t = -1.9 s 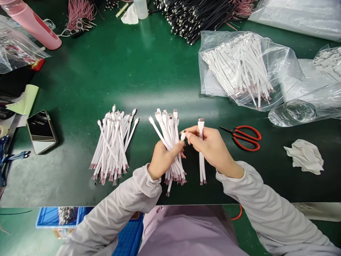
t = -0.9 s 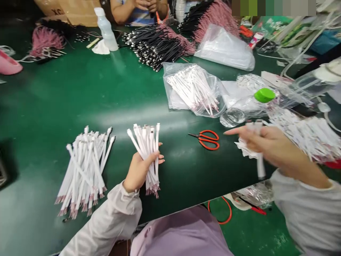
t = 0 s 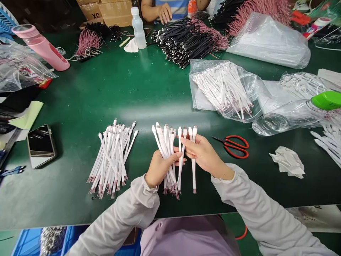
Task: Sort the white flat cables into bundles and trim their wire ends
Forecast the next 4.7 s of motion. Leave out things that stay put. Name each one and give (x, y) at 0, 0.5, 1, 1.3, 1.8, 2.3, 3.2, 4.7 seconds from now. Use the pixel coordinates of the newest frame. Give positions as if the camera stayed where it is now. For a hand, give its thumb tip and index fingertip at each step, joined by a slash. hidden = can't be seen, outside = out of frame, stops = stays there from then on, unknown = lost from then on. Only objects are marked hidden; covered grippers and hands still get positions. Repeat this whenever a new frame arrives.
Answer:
bundle of white flat cables: (170, 156) (170, 157) (171, 156) (172, 157) (175, 158) (175, 158) (178, 159) (178, 161)
right hand: (181, 138)/(182, 142) (180, 140)/(179, 142) (184, 136)/(183, 143) (180, 142)/(178, 145) (182, 140)/(186, 144) (181, 140)/(181, 144) (181, 140)/(187, 144) (179, 144)/(180, 152)

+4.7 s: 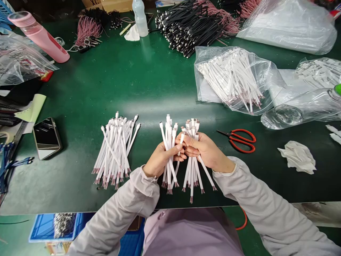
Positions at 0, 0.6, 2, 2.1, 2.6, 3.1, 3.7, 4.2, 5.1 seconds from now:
bundle of white flat cables: (181, 154) (181, 154) (183, 154) (184, 154) (184, 154) (185, 155) (187, 155) (187, 159) (195, 157)
left hand: (185, 145)/(183, 148) (186, 145)/(183, 150) (184, 146)/(181, 143) (182, 148)/(181, 144) (180, 143)/(177, 147) (182, 144)/(178, 147) (180, 144)/(181, 148) (182, 150)/(181, 148) (192, 150)/(184, 147)
right hand: (182, 136)/(183, 145) (183, 137)/(181, 144) (182, 136)/(184, 141) (182, 135)/(188, 141) (184, 133)/(189, 140) (179, 140)/(181, 141) (185, 132)/(188, 136) (176, 144)/(188, 147) (184, 135)/(190, 139)

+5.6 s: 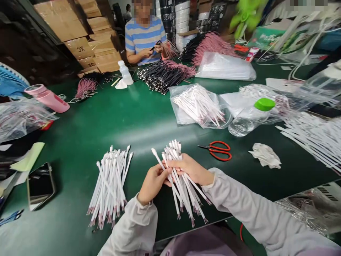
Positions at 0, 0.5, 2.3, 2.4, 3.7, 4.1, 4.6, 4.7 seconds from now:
bundle of white flat cables: (180, 179) (181, 178) (195, 104) (196, 104) hidden hidden hidden hidden
crumpled white tissue: (266, 156) (266, 156) hidden hidden (282, 90) (299, 111) (295, 117) (294, 118)
clear bottle with green cap: (250, 119) (250, 119) (250, 119) (250, 119) (251, 117) (264, 119) (261, 122) (261, 122)
left hand: (176, 167)/(174, 169) (175, 171)/(175, 176) (190, 162)/(190, 163) (191, 164)/(190, 165) (186, 161)/(187, 161) (186, 162)/(186, 163) stops
right hand: (167, 163)/(169, 164) (168, 158)/(175, 161) (190, 97)/(191, 92) (192, 103)/(191, 95) (278, 93)/(272, 94) (272, 108)/(284, 100) unknown

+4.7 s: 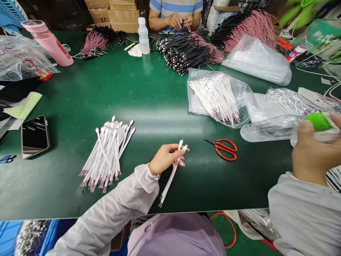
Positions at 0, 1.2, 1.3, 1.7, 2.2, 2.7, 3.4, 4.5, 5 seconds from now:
bundle of white flat cables: (107, 154) (107, 154) (107, 154) (107, 154) (107, 154) (107, 154) (107, 154) (107, 154) (114, 143)
pair of white flat cables: (173, 172) (170, 168) (171, 168) (171, 168) (172, 167) (172, 167) (174, 168) (183, 172) (186, 153)
crumpled white tissue: (320, 134) (191, 155) (191, 155) (192, 156) (192, 155) (191, 155) (193, 153) (206, 141) (206, 141)
clear bottle with green cap: (280, 129) (270, 125) stops
left hand: (186, 150)/(189, 151) (184, 147)/(181, 151) (184, 147)/(181, 151) (183, 147)/(180, 152) (183, 147)/(183, 151) (185, 147)/(185, 151) (186, 147)/(186, 152) (134, 142)/(132, 141) (125, 149)/(109, 136)
right hand: (292, 121)/(327, 114) (182, 143)/(182, 149) (183, 143)/(183, 148) (183, 144)/(183, 149) (184, 142)/(184, 146) (185, 141)/(185, 147) (187, 137)/(187, 143) (190, 134)/(190, 143) unknown

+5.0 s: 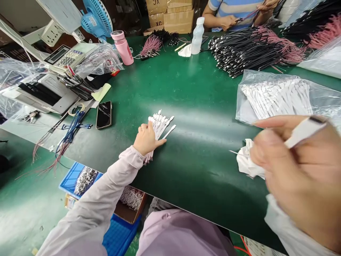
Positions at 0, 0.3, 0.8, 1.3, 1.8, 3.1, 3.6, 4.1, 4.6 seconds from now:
bundle of white flat cables: (156, 132) (155, 126) (166, 134) (192, 149) (197, 153) (197, 152) (195, 150) stops
pair of white flat cables: (232, 159) (245, 141) (237, 169) (224, 158) (222, 156) (225, 159) (222, 162) hidden hidden
crumpled white tissue: (248, 159) (248, 159) (248, 159) (248, 159) (248, 159) (248, 159) (248, 159) (251, 157) (212, 159)
left hand: (161, 139)/(151, 125) (153, 134)/(152, 129) (176, 122)/(178, 121) (209, 144)/(206, 141) (214, 152)/(208, 148) (211, 145)/(209, 141) (210, 140)/(206, 140) (209, 140)/(207, 142) (213, 146)/(207, 149)

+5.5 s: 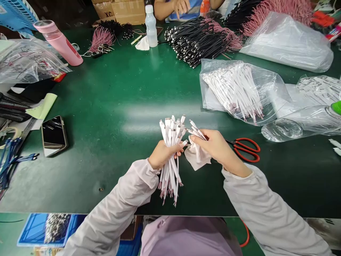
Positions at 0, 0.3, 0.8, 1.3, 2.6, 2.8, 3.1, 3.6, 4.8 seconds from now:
bundle of white flat cables: (172, 156) (172, 157) (171, 156) (172, 156) (176, 158) (177, 158) (177, 156) (177, 155) (180, 156)
crumpled white tissue: (197, 154) (193, 157) (192, 156) (213, 141) (221, 138) stops
left hand: (187, 144)/(183, 149) (187, 145)/(183, 149) (186, 144)/(182, 150) (189, 144)/(187, 145) (188, 146)/(186, 139) (188, 146)/(186, 141) (186, 143)/(182, 136) stops
right hand: (191, 138)/(199, 143) (187, 139)/(195, 145) (187, 139)/(196, 145) (204, 128)/(209, 125) (189, 134)/(189, 136) (188, 133)/(194, 138) (192, 132)/(191, 137) (185, 138)/(187, 142) (184, 139)/(192, 145)

